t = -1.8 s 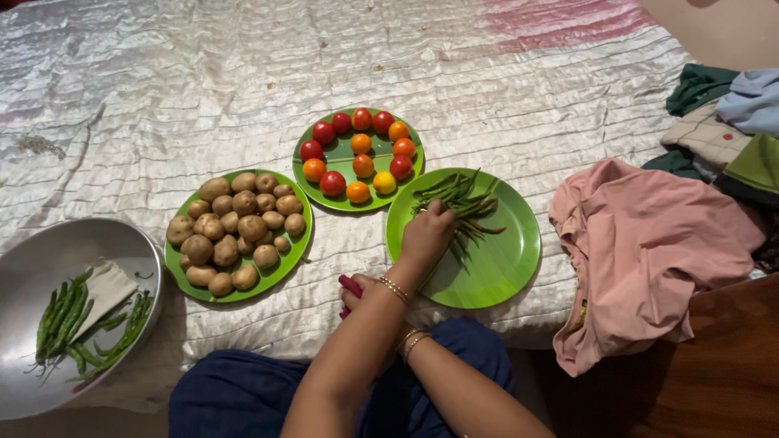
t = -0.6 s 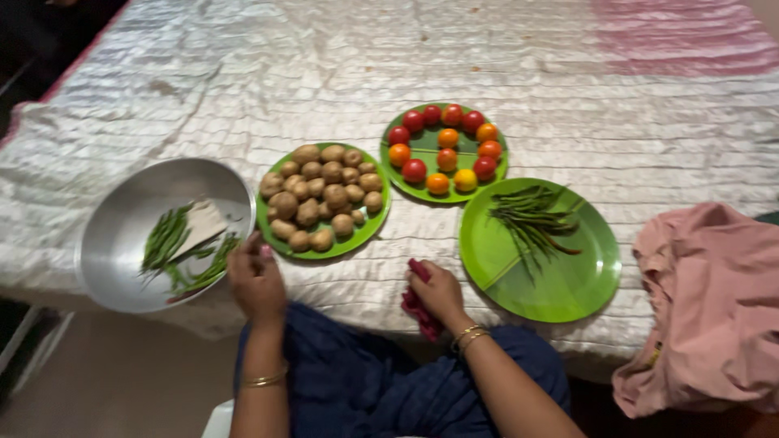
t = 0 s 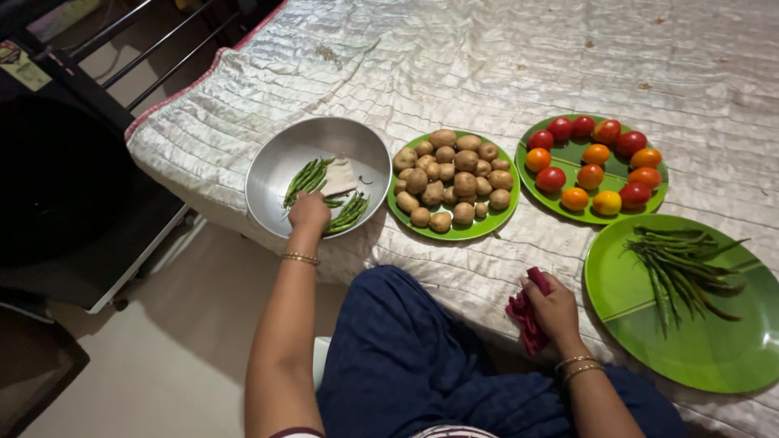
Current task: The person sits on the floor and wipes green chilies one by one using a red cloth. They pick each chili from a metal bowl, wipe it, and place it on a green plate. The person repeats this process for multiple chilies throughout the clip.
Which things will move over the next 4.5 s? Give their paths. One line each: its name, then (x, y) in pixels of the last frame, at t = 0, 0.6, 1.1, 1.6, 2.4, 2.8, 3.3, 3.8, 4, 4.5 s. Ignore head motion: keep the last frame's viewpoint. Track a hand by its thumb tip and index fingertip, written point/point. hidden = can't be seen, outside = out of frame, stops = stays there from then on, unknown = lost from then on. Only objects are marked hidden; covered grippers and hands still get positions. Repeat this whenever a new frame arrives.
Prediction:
red cloth: (526, 316) (525, 315) (525, 315) (537, 303) (520, 290) (520, 288) (523, 287) (526, 291) stops
straight green chili: hidden hidden hidden (448, 221) (510, 262) stops
left hand: (321, 205)/(321, 199) (347, 212)/(339, 210) (344, 216)/(337, 209) (428, 213)/(427, 206) (515, 266)/(517, 264) (507, 260)/(508, 260) (498, 248)/(499, 248) (478, 233)/(478, 233) (483, 235)/(483, 232) (487, 245)/(487, 247)
right hand: (523, 281)/(527, 285) (522, 280)/(524, 283) (523, 282)/(525, 281) (556, 264)/(541, 270) (516, 275)/(519, 260) (519, 272)/(521, 261) (520, 273)/(524, 260) (522, 276)/(524, 265) stops

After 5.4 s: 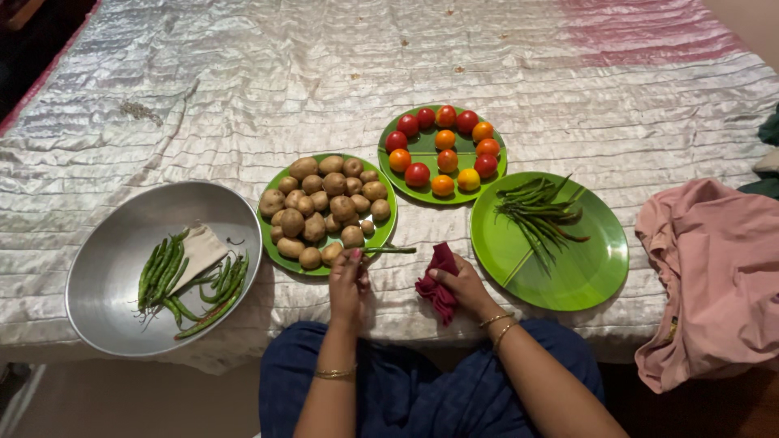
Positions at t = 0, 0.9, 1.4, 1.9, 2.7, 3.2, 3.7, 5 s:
straight green chili: (389, 251) (442, 270) (353, 268) (458, 278) (412, 266) (452, 278) (422, 266) (421, 264)
left hand: (356, 254)/(359, 255) (412, 266)/(413, 267) (357, 255)/(358, 255) (423, 279)/(421, 274) (385, 260)/(381, 257) (420, 281)/(419, 280) (401, 265)/(402, 269) (403, 263)/(397, 263)

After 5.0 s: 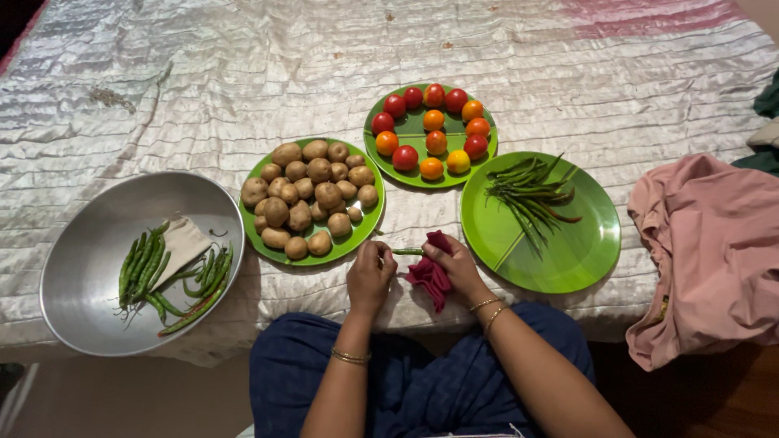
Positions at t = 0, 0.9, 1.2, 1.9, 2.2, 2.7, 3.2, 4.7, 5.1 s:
red cloth: (430, 274) (427, 285) (428, 280) (421, 283) (426, 284) (424, 282) (425, 277) (425, 276) (418, 301)
straight green chili: (410, 252) (440, 259) (427, 256) (430, 256) (444, 260) (432, 260) (335, 254) (338, 256) (490, 214)
left hand: (392, 252)/(386, 252) (409, 264)/(411, 268) (398, 257)/(400, 263) (399, 259)/(401, 259) (413, 266)/(414, 264) (402, 259)/(396, 257) (343, 247)/(340, 248) (348, 248)/(341, 247) (456, 223)/(451, 215)
right hand: (428, 247)/(425, 244) (416, 268)/(413, 258) (424, 258)/(423, 252) (412, 272)/(410, 251) (415, 265)/(412, 253) (417, 263)/(415, 254) (421, 256)/(419, 247) (420, 255)/(420, 243) (404, 268)/(401, 251)

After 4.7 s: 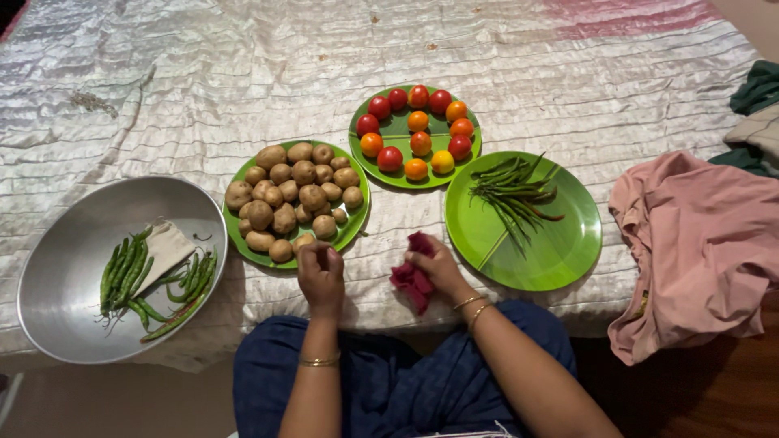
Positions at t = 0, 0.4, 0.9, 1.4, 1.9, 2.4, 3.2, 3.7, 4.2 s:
red cloth: (413, 276) (406, 301) (387, 263) (393, 264) (401, 270) (400, 274) (417, 289) stops
straight green chili: (324, 257) (474, 214) (524, 182) (525, 184) hidden hidden hidden hidden hidden
left hand: (334, 249)/(328, 248) (440, 223)/(435, 215) (503, 178)/(500, 178) (500, 189)/(495, 179) (519, 233)/(511, 220) (528, 232)/(524, 209) (223, 279)/(207, 266) (218, 288)/(215, 284) (229, 282)/(214, 276)
right hand: (407, 255)/(407, 243) (392, 268)/(389, 251) (400, 266)/(391, 269) (406, 260)/(400, 271) (403, 285)/(409, 277) (398, 285)/(403, 274) (405, 276)/(407, 266) stops

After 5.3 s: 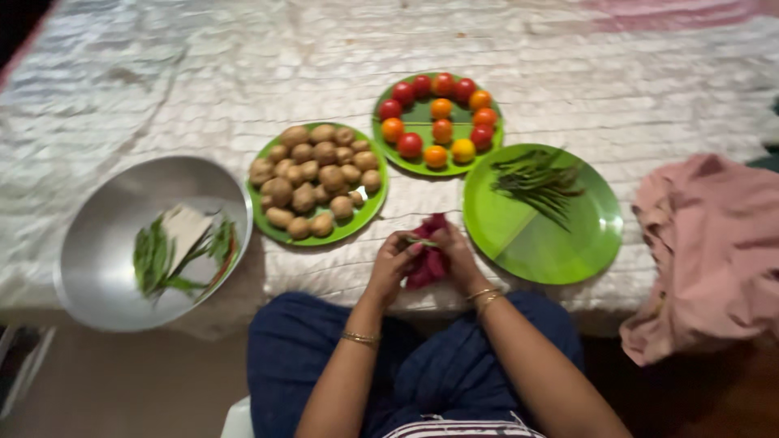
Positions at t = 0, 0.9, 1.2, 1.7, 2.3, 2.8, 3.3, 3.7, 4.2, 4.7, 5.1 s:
red cloth: (427, 255) (428, 251) (417, 262) (421, 268) (422, 263) (424, 271) (422, 270) (425, 269) (428, 265) (426, 266) (425, 275)
curved green chili: (422, 242) (410, 234) (401, 233) (441, 249) (391, 213) (431, 247) (407, 243) (410, 245) (412, 243) (421, 242) (419, 243)
left hand: (418, 246)/(415, 239) (390, 237)/(390, 231) (387, 238)/(387, 231) (411, 249)/(405, 245) (377, 237)/(370, 235) (408, 253)/(407, 244) (400, 248)/(391, 242) (403, 253)/(394, 245) (402, 251)/(393, 240) (410, 255)/(404, 239) (402, 250)/(393, 236)
right hand: (436, 234)/(428, 224) (431, 230)/(429, 227) (411, 248)/(413, 233) (420, 241)/(413, 239) (424, 239)/(420, 232) (417, 246)/(418, 235) (418, 245)/(420, 239) (424, 242)/(423, 236) (437, 234)/(427, 235) (417, 250)/(430, 224) (415, 251)/(428, 239)

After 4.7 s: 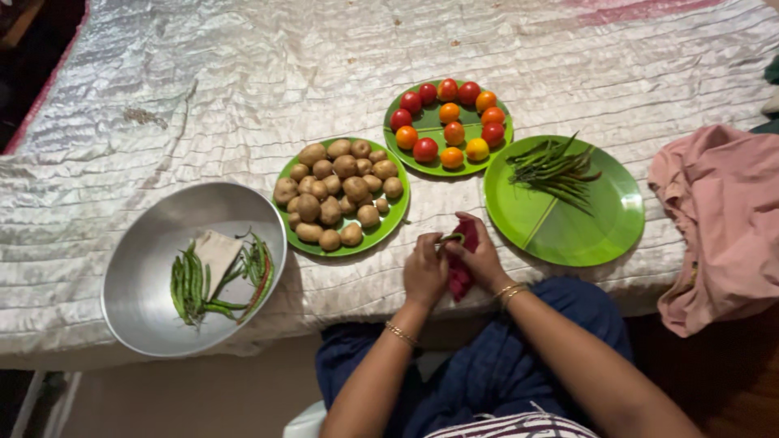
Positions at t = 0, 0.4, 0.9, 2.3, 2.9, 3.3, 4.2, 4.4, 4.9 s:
red cloth: (460, 260) (458, 270) (451, 265) (448, 264) (454, 239) (445, 261) (457, 235) (444, 246) (443, 253)
curved green chili: (453, 237) (450, 239) (428, 225) (433, 248) (451, 224) (442, 229) (413, 238) (415, 218) (427, 214)
left hand: (444, 251)/(438, 236) (435, 247)/(425, 235) (423, 247)/(420, 239) (429, 254)/(424, 245) (434, 244)/(423, 233) (435, 246)/(423, 240) (411, 244)/(399, 238) (413, 239)/(404, 234) (429, 248)/(421, 240)
right hand: (450, 245)/(458, 220) (447, 248)/(456, 235) (433, 256)/(449, 236) (436, 251)/(447, 233) (472, 209)/(457, 209) (439, 232)/(436, 230) (468, 208)/(459, 219) (442, 224)/(441, 219) (432, 235)/(432, 232)

